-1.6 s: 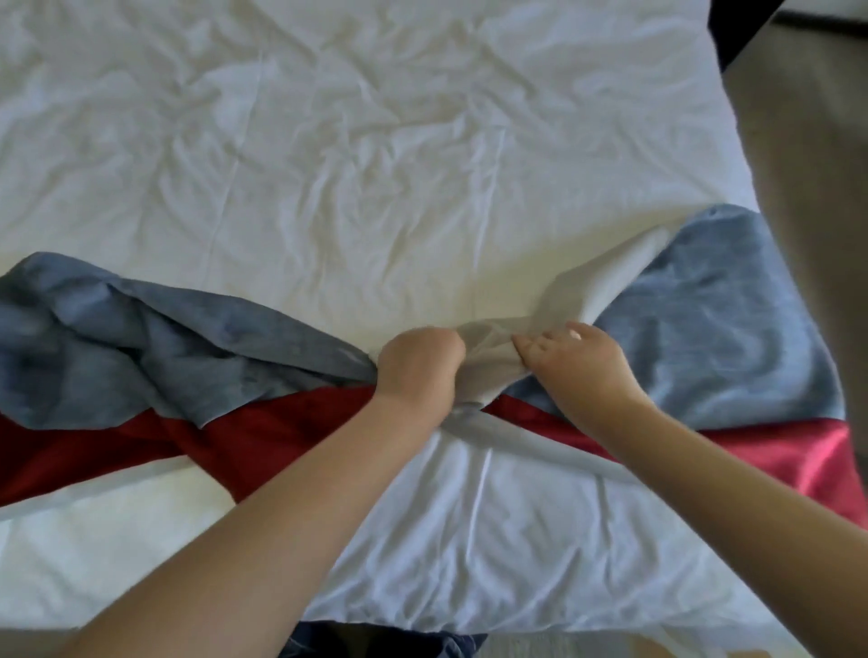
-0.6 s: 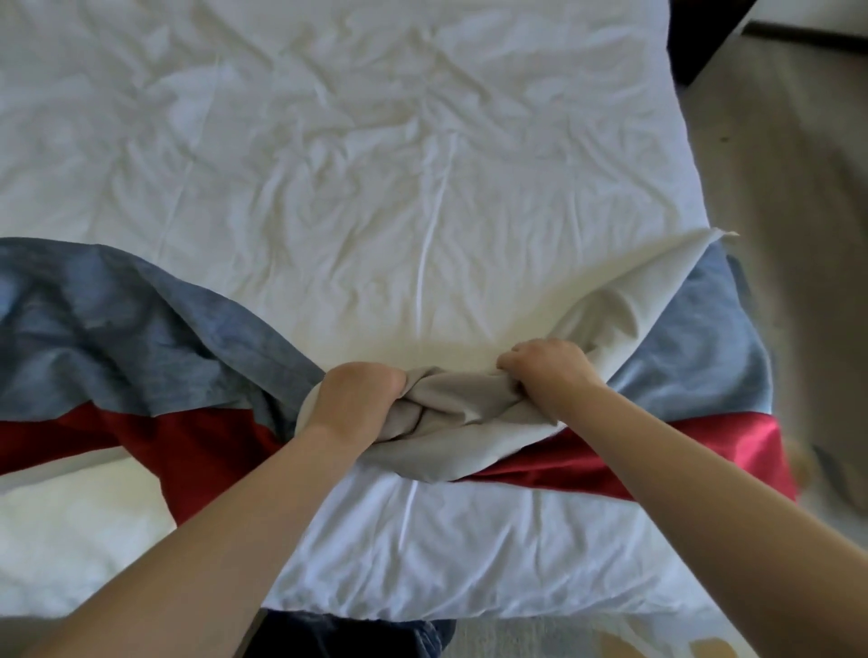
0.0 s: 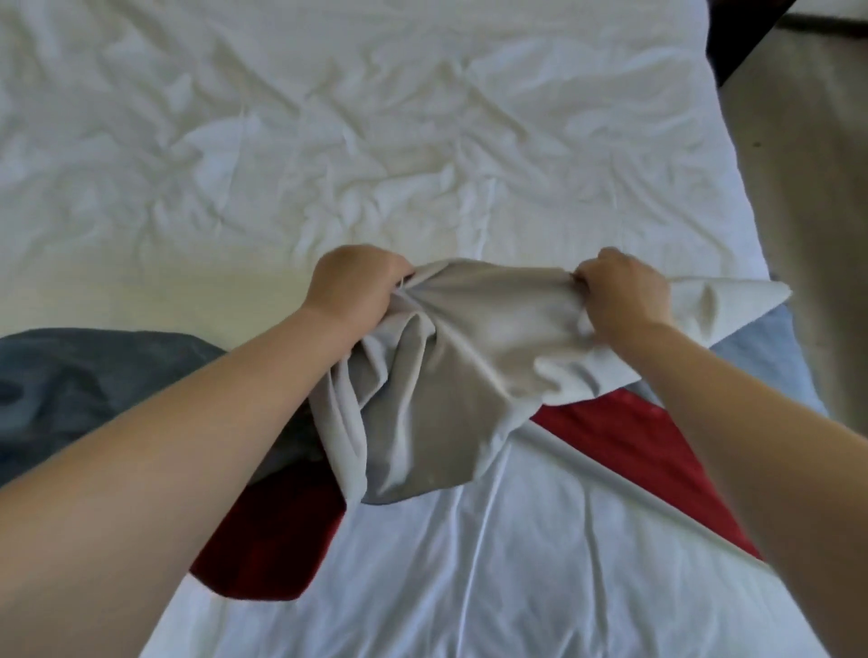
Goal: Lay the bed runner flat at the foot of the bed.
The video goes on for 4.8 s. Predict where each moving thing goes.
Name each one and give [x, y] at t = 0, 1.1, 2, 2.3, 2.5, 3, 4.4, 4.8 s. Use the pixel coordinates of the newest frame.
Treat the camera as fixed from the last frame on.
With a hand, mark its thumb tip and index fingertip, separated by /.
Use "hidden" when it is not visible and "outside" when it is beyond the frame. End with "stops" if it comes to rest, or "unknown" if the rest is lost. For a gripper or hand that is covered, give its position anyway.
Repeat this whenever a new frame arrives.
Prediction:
blue-gray and red bed runner: [407, 393] [451, 451] [510, 491] [534, 518] [543, 519] [515, 485] [509, 380] [621, 412]
left hand: [397, 285]/[406, 286] [501, 564]/[511, 566] [642, 604]/[652, 621] outside outside [654, 490]/[644, 484] [678, 381]/[654, 377] [566, 292]/[564, 291]
right hand: [600, 282]/[587, 284] [738, 540]/[700, 516] [747, 541]/[732, 542] outside outside [679, 467]/[665, 469] [734, 371]/[723, 377] outside

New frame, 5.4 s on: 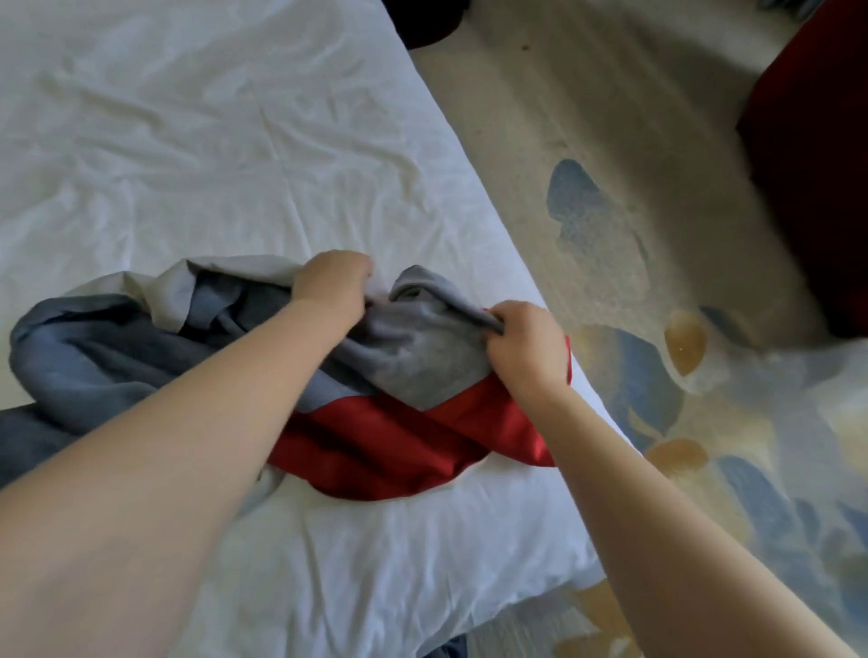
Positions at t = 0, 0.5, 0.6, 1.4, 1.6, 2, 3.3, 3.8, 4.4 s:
blue-gray and red bed runner: [346, 387] [400, 341] [407, 336] [244, 381] [230, 412] [164, 463] outside outside outside
left hand: [356, 284]/[357, 290] [351, 157]/[366, 145] [391, 151]/[394, 121] [363, 534]/[361, 528] [397, 550]/[407, 547] [262, 565]/[275, 516] outside outside outside
right hand: [499, 330]/[484, 329] [665, 321]/[661, 303] [668, 310]/[671, 287] [488, 496]/[475, 494] [539, 484]/[522, 482] [398, 545]/[360, 522] outside outside outside

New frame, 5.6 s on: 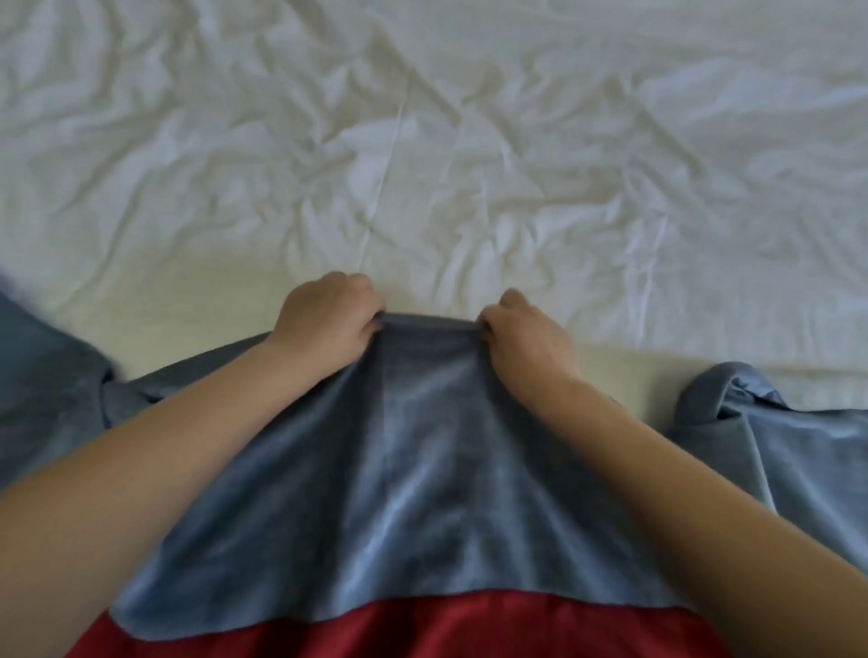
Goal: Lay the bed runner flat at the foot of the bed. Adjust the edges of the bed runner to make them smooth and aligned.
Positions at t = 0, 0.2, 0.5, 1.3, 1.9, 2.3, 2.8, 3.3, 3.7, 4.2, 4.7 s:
blue-gray and red bed runner: [427, 495] [431, 448] [425, 438] [587, 454] [696, 472] [748, 457] [822, 476] [838, 474] [840, 476] outside [800, 473]
left hand: [382, 313]/[371, 316] [407, 264]/[388, 261] [359, 282]/[354, 278] [727, 376]/[687, 361] [776, 365]/[771, 357] [765, 297]/[765, 299] [859, 293]/[851, 297] outside outside outside outside
right hand: [494, 323]/[486, 329] [488, 285]/[497, 294] [515, 325]/[527, 326] [796, 421]/[770, 374] outside/[867, 383] outside outside outside outside outside outside

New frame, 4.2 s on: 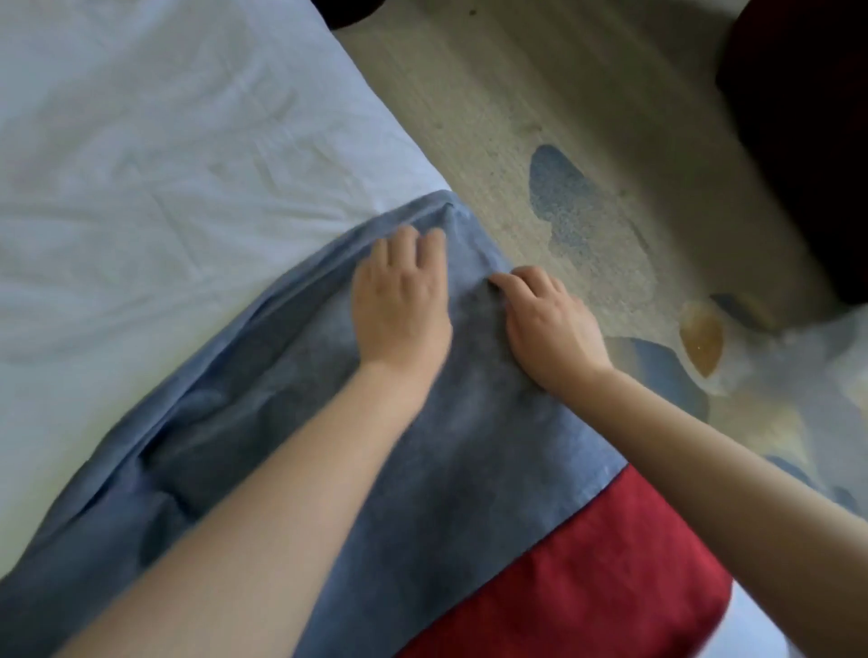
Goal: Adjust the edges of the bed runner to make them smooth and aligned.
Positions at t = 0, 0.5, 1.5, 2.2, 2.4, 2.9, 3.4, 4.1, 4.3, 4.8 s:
blue-gray and red bed runner: [427, 475] [316, 558] [295, 648] outside outside [131, 603] [144, 576] [300, 502] [311, 490] [340, 458]
left hand: [416, 277]/[427, 245] outside outside [89, 579]/[60, 631] [62, 562]/[19, 584] outside outside [238, 280]/[232, 306] [242, 260]/[240, 280] [252, 244]/[252, 261]
right hand: [510, 302]/[495, 275] outside/[694, 645] [594, 572]/[567, 549] [172, 497]/[153, 507] [157, 411]/[140, 418] [178, 320]/[154, 312] [305, 260]/[293, 263] [478, 229]/[457, 237] [486, 209]/[465, 219] [464, 212]/[446, 181]

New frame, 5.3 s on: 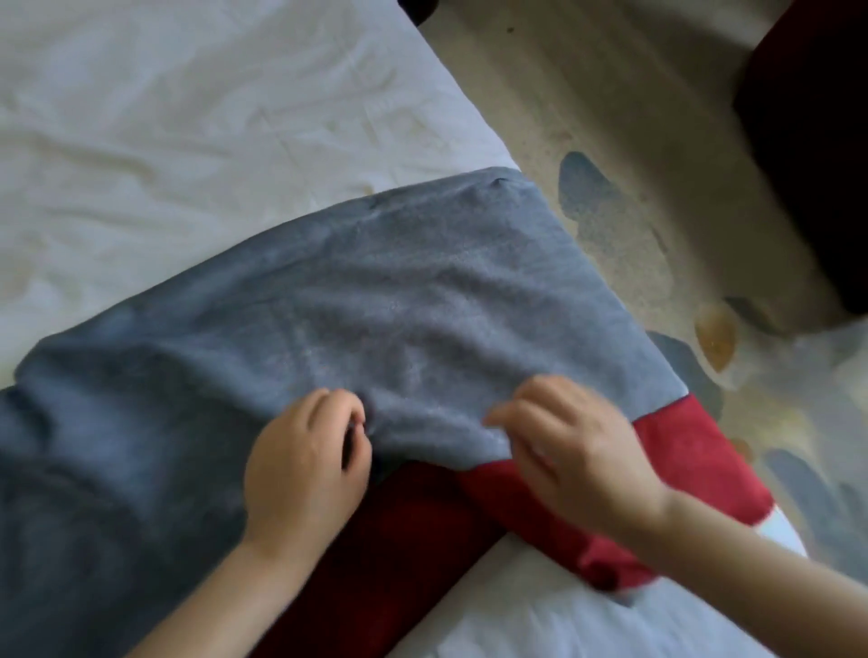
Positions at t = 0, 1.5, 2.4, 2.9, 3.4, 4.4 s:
blue-gray and red bed runner: [373, 387] [197, 633] [315, 613] [382, 585] outside outside
left hand: [347, 426]/[351, 429] outside outside outside outside outside
right hand: [517, 417]/[492, 414] outside [738, 607]/[713, 581] [835, 626]/[797, 557] outside outside

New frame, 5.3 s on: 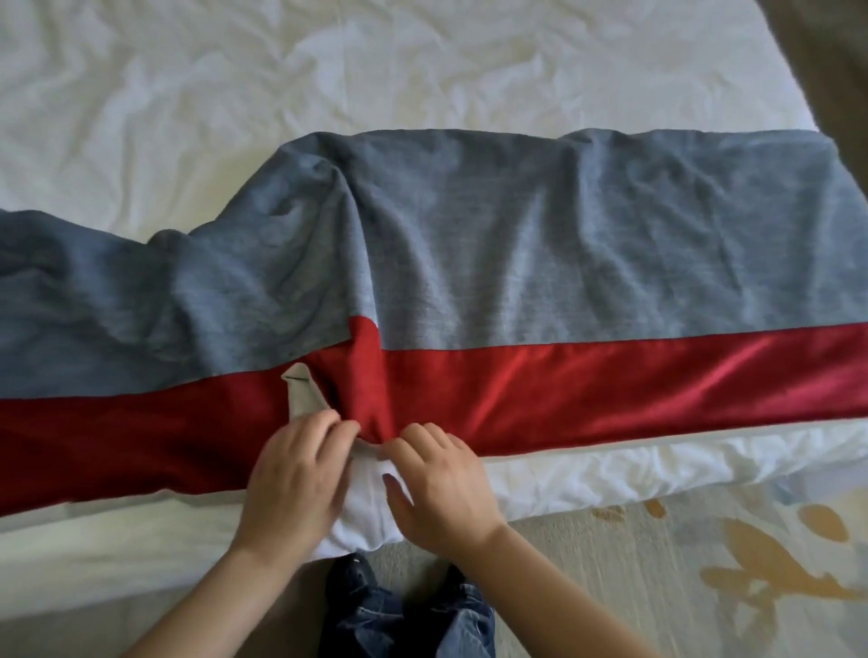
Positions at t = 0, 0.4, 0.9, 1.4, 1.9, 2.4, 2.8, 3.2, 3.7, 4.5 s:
blue-gray and red bed runner: [420, 305] [324, 301] [241, 331] [294, 330] [429, 287] [538, 267] [540, 257] [545, 256] [544, 255] [509, 258]
left hand: [340, 455]/[346, 427] [291, 448]/[286, 452] [77, 463]/[100, 450] [102, 563]/[118, 525] [374, 247]/[391, 242] [503, 156]/[497, 147] [491, 133]/[475, 147] [476, 139]/[482, 140] [493, 137]/[487, 137] [563, 317]/[555, 313]
right hand: [393, 480]/[390, 465] [318, 381]/[321, 362] [271, 467]/[261, 455] [284, 543]/[266, 521] [462, 260]/[466, 268] [611, 128]/[596, 119] [607, 139]/[604, 142] [639, 136]/[630, 141] [618, 141]/[618, 139] [632, 289]/[621, 274]

